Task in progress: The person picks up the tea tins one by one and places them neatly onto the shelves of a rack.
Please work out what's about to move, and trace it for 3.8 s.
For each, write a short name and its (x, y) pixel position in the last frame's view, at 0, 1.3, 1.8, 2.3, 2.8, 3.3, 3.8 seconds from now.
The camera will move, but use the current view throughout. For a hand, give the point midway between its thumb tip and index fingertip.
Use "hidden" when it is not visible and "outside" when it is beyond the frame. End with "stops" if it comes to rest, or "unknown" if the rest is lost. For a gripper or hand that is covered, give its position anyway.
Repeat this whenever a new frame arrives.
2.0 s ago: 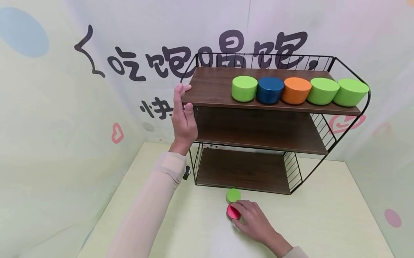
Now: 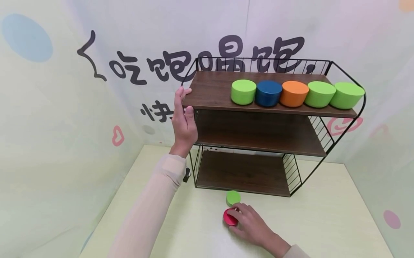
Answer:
red round tea tin: (230, 217) (224, 187) (224, 174) (225, 160) (222, 133) (216, 110) (217, 93)
right hand: (223, 219) (217, 192) (216, 179) (218, 165) (215, 140) (209, 116) (209, 97)

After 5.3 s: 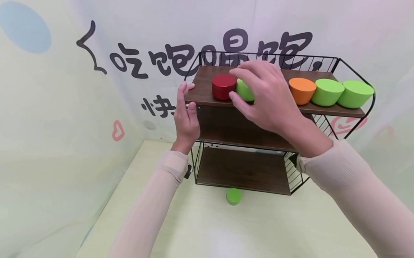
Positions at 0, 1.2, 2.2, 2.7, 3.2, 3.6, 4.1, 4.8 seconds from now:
right hand: (225, 84) (235, 144) (232, 170) (232, 179) (231, 187) (228, 191) (228, 194) (227, 196)

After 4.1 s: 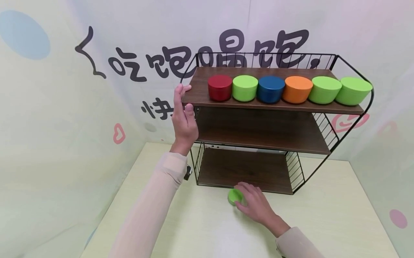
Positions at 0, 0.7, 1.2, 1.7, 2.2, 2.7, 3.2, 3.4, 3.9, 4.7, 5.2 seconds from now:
green round tea tin: (235, 196) (235, 196) (235, 196) (235, 197) (232, 195) (229, 193) (227, 182) (226, 175) (222, 154) (215, 130) (201, 102)
right hand: (229, 194) (228, 197) (228, 197) (228, 197) (226, 196) (223, 194) (222, 181) (221, 176) (216, 156) (210, 132) (196, 105)

